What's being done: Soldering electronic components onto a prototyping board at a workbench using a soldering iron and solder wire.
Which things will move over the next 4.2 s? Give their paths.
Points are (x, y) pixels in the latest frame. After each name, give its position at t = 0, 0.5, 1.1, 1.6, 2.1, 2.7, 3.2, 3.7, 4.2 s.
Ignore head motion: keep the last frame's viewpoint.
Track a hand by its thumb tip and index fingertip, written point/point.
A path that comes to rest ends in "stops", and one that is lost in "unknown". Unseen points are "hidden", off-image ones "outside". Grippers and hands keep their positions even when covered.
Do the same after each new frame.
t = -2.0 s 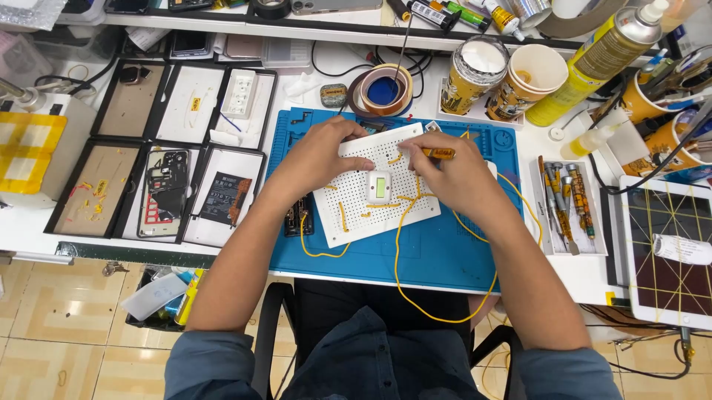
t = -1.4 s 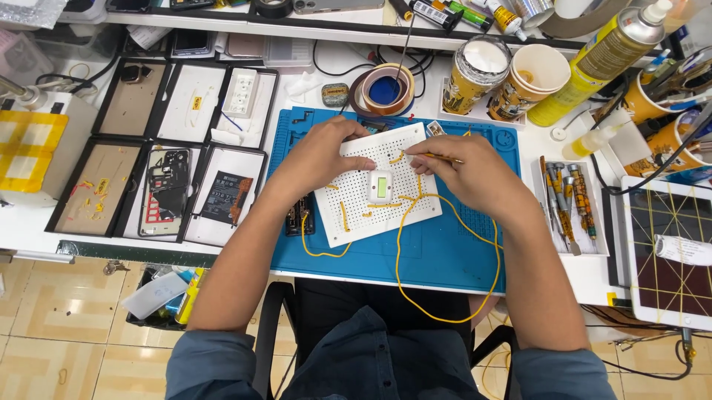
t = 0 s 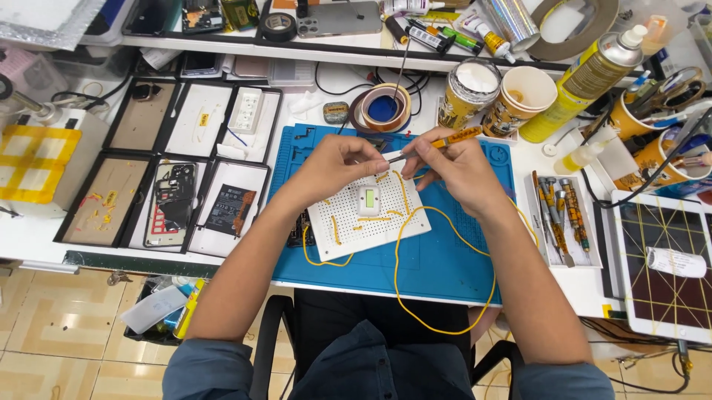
orange-handled precision hand tool: (436, 144) (463, 125) (436, 149) (432, 157) (432, 159) (432, 157) (428, 164) (427, 156) (429, 159)
left hand: (388, 167)/(387, 163) (267, 228)/(247, 241) (367, 161)/(354, 146) (375, 171)/(365, 154) (374, 171)/(364, 154) (368, 160)/(364, 153) stops
right hand: (418, 140)/(406, 151) (455, 114)/(438, 124) (414, 149)/(410, 153) (406, 161)/(401, 159) (405, 161)/(402, 162) (404, 160)/(402, 160) (401, 166)/(397, 165) (401, 162)/(397, 165) (398, 162)/(395, 168)

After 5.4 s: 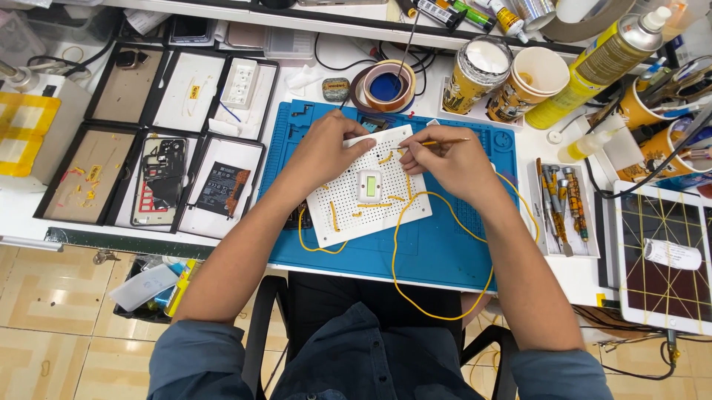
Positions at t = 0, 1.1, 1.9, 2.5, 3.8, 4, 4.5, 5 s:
right hand: (409, 149)/(400, 148) (413, 141)/(404, 142) (419, 148)/(408, 135) (415, 148)/(405, 130) (403, 146)/(400, 149) (402, 132)/(401, 151) (411, 150)/(401, 130) (416, 147)/(413, 159)

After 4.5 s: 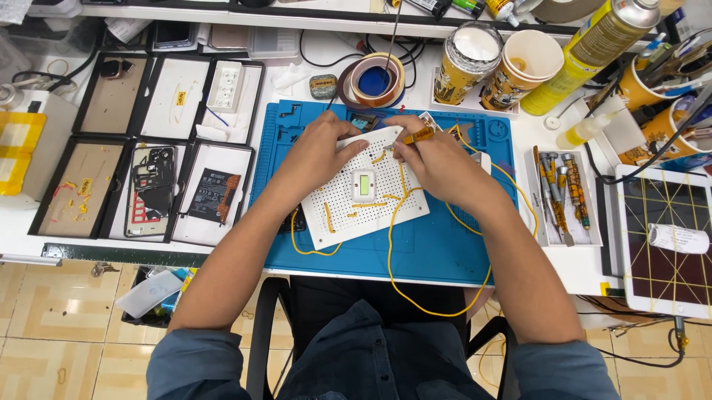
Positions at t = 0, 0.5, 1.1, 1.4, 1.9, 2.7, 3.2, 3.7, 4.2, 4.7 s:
orange-handled precision hand tool: (413, 138) (416, 138) (416, 147) (415, 150) (424, 137) (432, 131) (424, 137) (420, 139) (419, 153) (425, 135)
left hand: (361, 141)/(358, 135) (369, 146)/(366, 139) (365, 146)/(365, 138) (366, 142)/(363, 137) (368, 144)/(367, 143) (365, 151)/(363, 140) stops
right hand: (403, 145)/(391, 125) (408, 142)/(405, 154) (398, 152)/(395, 158) (400, 148)/(390, 156) (405, 138)/(400, 149) (409, 133)/(402, 142) (402, 138)/(397, 143) (398, 141)/(393, 142) (399, 155)/(386, 149) (405, 141)/(399, 135)

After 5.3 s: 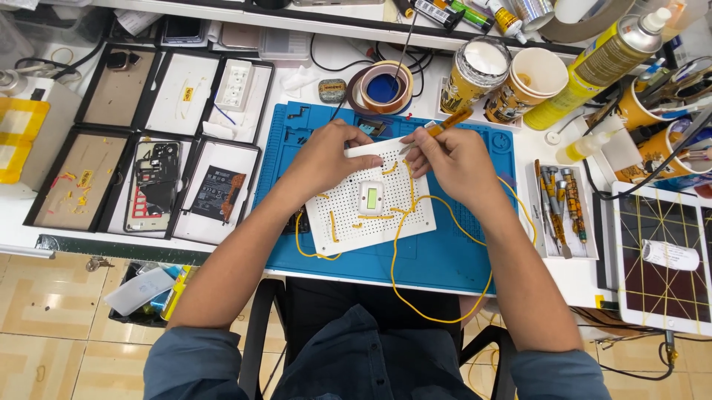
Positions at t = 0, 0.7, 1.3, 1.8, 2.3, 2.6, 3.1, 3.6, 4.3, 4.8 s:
orange-handled precision hand tool: (436, 130) (426, 151) (425, 153) (430, 148) (431, 156) (432, 160) (434, 151) (437, 157) (435, 150) (477, 125)
left hand: (377, 160)/(370, 145) (376, 160)/(369, 145) (376, 160)/(369, 146) (375, 160)/(369, 146) (376, 164)/(370, 151) (376, 163)/(369, 148) (374, 158)/(367, 143) (372, 154)/(366, 140) (374, 159)/(368, 143) (374, 158)/(391, 143)
right hand: (414, 136)/(407, 155) (411, 149)/(401, 153) (407, 153)/(398, 157) (411, 153)/(407, 156) (414, 159)/(405, 166) (412, 162)/(400, 165) (410, 152)/(403, 151) (410, 158)/(401, 161) (413, 144)/(412, 158) (456, 106)/(441, 126)

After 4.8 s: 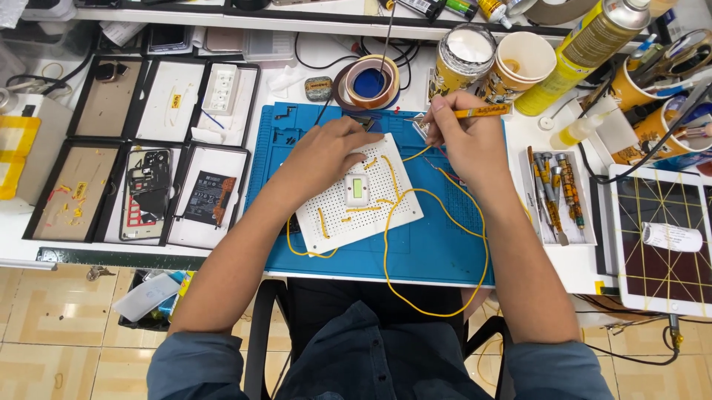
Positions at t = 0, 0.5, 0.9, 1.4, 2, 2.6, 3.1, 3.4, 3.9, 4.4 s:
orange-handled precision hand tool: (461, 114) (462, 114) (463, 111) (464, 109) (463, 109) (458, 112) (446, 123) (427, 136) (433, 124) (443, 116)
left hand: (362, 154)/(378, 138) (363, 160)/(372, 157) (378, 157)/(377, 153) (378, 154)/(377, 151) (377, 157)/(370, 147) (350, 128)/(350, 129) (27, 383)/outside (93, 312)/(58, 331) (186, 297)/(165, 300) (356, 103)/(337, 116)
right hand: (438, 96)/(425, 118) (438, 97)/(425, 118) (437, 96)/(425, 115) (439, 94)/(426, 113) (438, 94)/(425, 114) (432, 103)/(421, 122) (419, 119)/(414, 135) (407, 141)/(402, 147) (414, 113)/(404, 141) (419, 118)/(416, 123)

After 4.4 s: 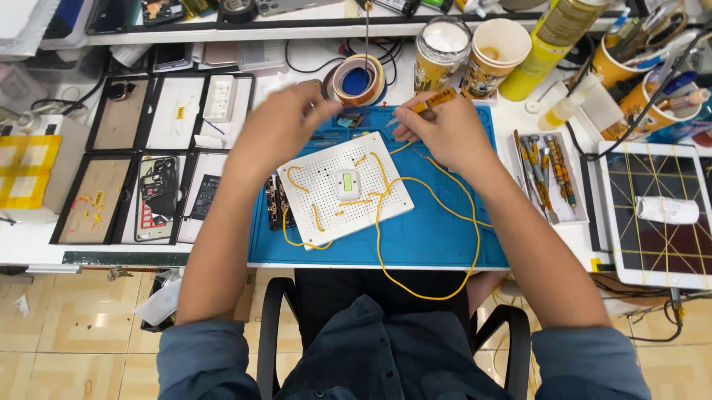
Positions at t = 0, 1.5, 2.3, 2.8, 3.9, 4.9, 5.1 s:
orange-handled precision hand tool: (421, 108) (422, 131) (421, 137) (415, 144) (410, 133) (411, 136) (411, 139)
left hand: (336, 101)/(321, 116) (352, 145)/(353, 141) (360, 154)/(352, 138) stops
right hand: (397, 111)/(396, 116) (404, 126)/(394, 136) (403, 131)/(396, 137) (395, 135)/(389, 143) (388, 134)/(385, 151) (391, 138)/(386, 145) (394, 139)/(387, 146)

